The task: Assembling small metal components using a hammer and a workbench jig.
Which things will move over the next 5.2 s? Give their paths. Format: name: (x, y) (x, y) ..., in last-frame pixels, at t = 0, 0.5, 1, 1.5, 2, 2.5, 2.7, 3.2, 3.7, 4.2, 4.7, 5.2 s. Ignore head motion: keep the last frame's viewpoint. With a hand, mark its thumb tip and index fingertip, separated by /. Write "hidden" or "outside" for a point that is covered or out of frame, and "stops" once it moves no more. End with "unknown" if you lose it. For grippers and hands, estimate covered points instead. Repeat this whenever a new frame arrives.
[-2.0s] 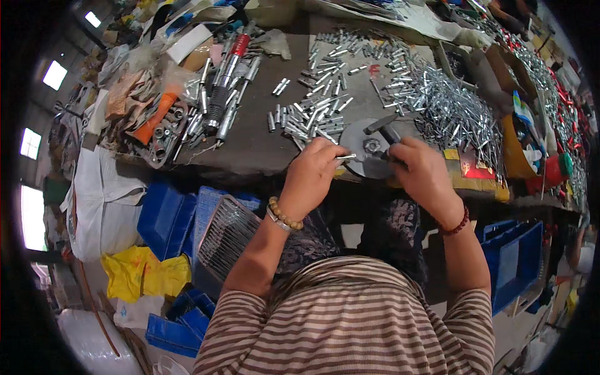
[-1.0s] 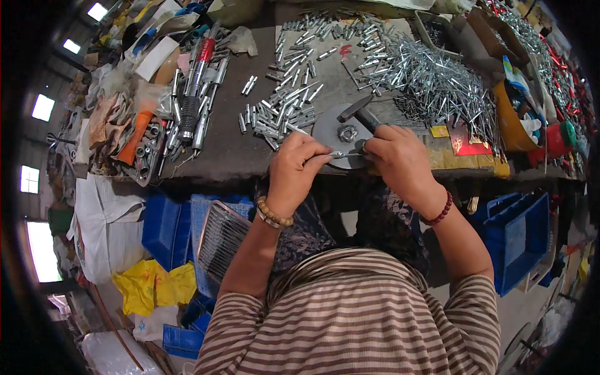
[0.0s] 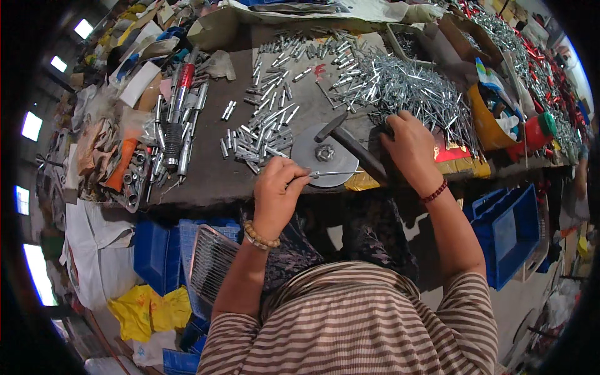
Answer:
dark-handled hammer: (351, 144) (351, 144) (351, 144) (351, 144) (351, 144) (351, 144) (351, 144) (345, 160) (352, 168) (346, 150) (353, 150) (353, 150)
silver metal sleeve: (309, 174) (315, 174) (316, 172) (318, 170) (318, 171) (318, 174) (318, 175) (315, 172) (316, 169) (316, 175) (317, 170) (296, 190)
thin steel rod: (337, 172) (341, 172) hidden hidden hidden hidden (333, 175) (340, 171) (335, 165) (338, 175) (332, 191) (309, 218)
left hand: (307, 179)/(303, 173) (309, 178)/(307, 172) (296, 178)/(299, 174) (298, 177)/(300, 173) (301, 178)/(302, 173) (307, 178)/(304, 170) (307, 179)/(305, 175) (308, 178)/(306, 172) (306, 175)/(305, 169) (310, 180)/(307, 174) (307, 187)/(303, 164) (301, 206)/(280, 184)
right hand: (389, 134)/(391, 125) (382, 137)/(386, 127) (328, 169)/(321, 163) (323, 164)/(317, 146) (330, 164)/(314, 145) (313, 178)/(301, 165) (341, 166)/(336, 151) (369, 178)/(365, 164) (368, 189)/(357, 181) (361, 164)/(354, 156) (340, 208)/(344, 197) (315, 233)/(313, 224)

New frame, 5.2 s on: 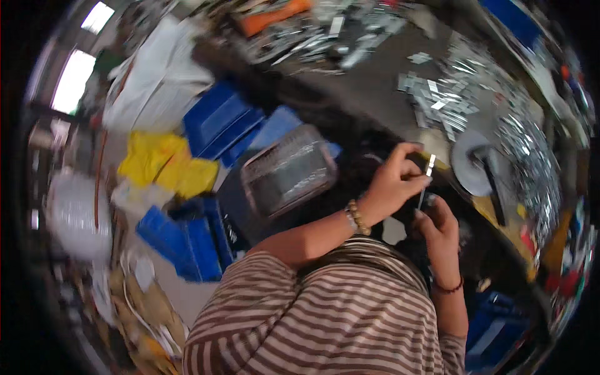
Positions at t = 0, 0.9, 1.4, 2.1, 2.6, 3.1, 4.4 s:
silver metal sleeve: (430, 166) (255, 164) hidden hidden hidden hidden hidden
left hand: (426, 182)/(419, 150) (265, 168)/(255, 159) (308, 143)/(299, 135) (389, 118)/(384, 97) (382, 96)/(389, 85) (400, 90)/(393, 66) (398, 96)/(387, 71)
right hand: (417, 213)/(418, 204) (404, 219)/(401, 208) (405, 221)/(401, 212) (395, 223)/(396, 217) (403, 214)/(407, 202) (450, 217)/(456, 202) (452, 110)/(451, 107)

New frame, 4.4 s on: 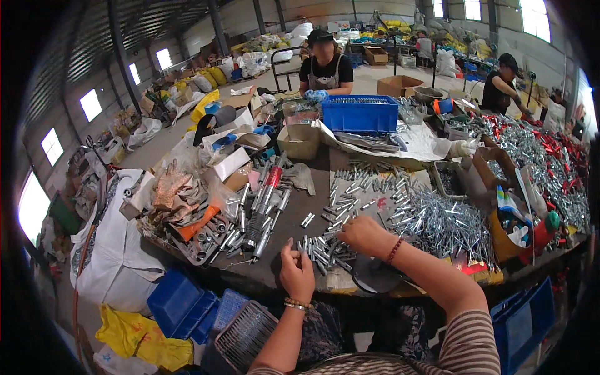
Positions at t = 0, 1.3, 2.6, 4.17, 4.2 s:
left hand: (305, 254)/(289, 240) (362, 283)/(361, 277) stops
right hand: (349, 239)/(348, 238) (396, 286)/(395, 282) (414, 255)/(419, 250) (413, 288)/(409, 280) (413, 289)/(408, 282)

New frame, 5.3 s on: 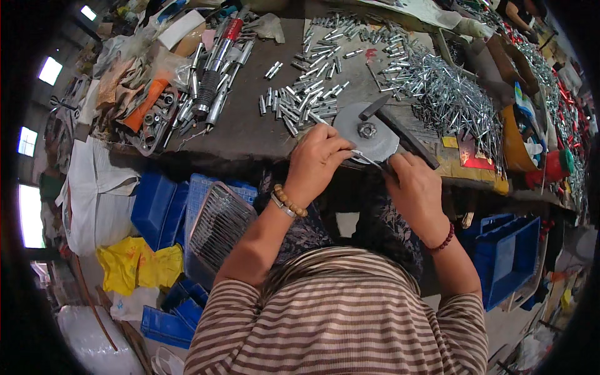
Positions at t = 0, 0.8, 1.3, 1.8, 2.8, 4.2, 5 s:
silver metal sleeve: (355, 153) (331, 164) (221, 209) (223, 201) hidden hidden hidden
thin steel rod: (373, 163) (340, 194) (235, 220) hidden hidden hidden hidden
thin steel rod: (374, 79) (374, 79) (374, 79) (374, 79) (374, 79) (366, 71) (368, 149)
left hand: (346, 154)/(349, 144) (334, 178)/(315, 151) (224, 204)/(211, 197) (228, 198)/(214, 191) (223, 192)/(206, 183) (344, 149)/(340, 141) (346, 151)/(344, 144)
right hand: (388, 174)/(392, 164) (348, 211)/(347, 203) (361, 194)/(357, 183) (361, 198)/(356, 191) (352, 204)/(350, 202) (374, 70)/(375, 64) (389, 160)/(388, 151)

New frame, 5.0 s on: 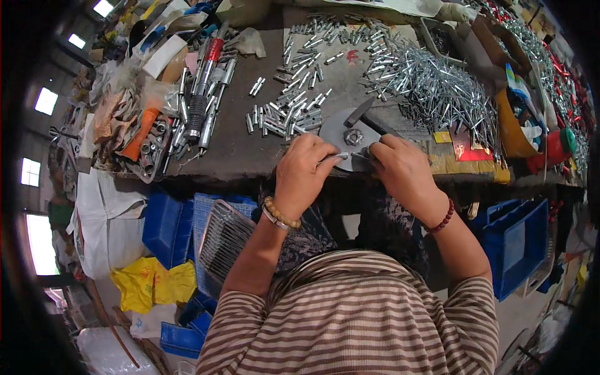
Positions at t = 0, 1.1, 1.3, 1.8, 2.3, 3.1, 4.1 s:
dark-handled hammer: (375, 127) (375, 127) (375, 127) (375, 127) (375, 127) (378, 127) (378, 145)
right hand: (380, 164)/(377, 156) (418, 137)/(422, 131) (420, 131)/(423, 123) (367, 159)/(371, 148) (357, 155)/(354, 148) (394, 145)/(390, 129) (400, 168)/(395, 155)

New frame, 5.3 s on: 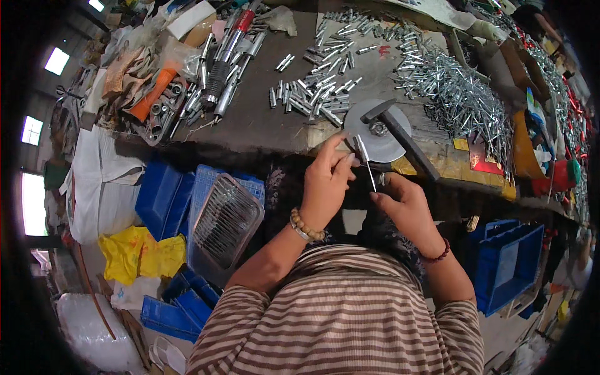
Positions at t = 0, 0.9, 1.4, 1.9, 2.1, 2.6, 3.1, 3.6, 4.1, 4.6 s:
silver metal sleeve: (361, 148) (226, 203) (224, 198) hidden hidden hidden hidden hidden hidden hidden
thin steel rod: (370, 175) (240, 214) hidden hidden hidden hidden hidden hidden hidden hidden
left hand: (350, 159)/(348, 135) (228, 199)/(221, 194) (228, 194)/(216, 188) (226, 192)/(216, 183) (232, 156)/(225, 148) (327, 126)/(327, 116) (329, 115)/(323, 109) (330, 116)/(326, 108) (351, 148)/(351, 139) (350, 153)/(350, 144)
right hand: (374, 196)/(378, 189) (351, 216)/(345, 207) (352, 216)/(346, 211) (353, 217)/(349, 215) (349, 217)/(346, 214) (375, 212)/(372, 207) (402, 83)/(405, 66) (431, 106)/(432, 87) (399, 158)/(403, 147) (397, 161)/(398, 154)

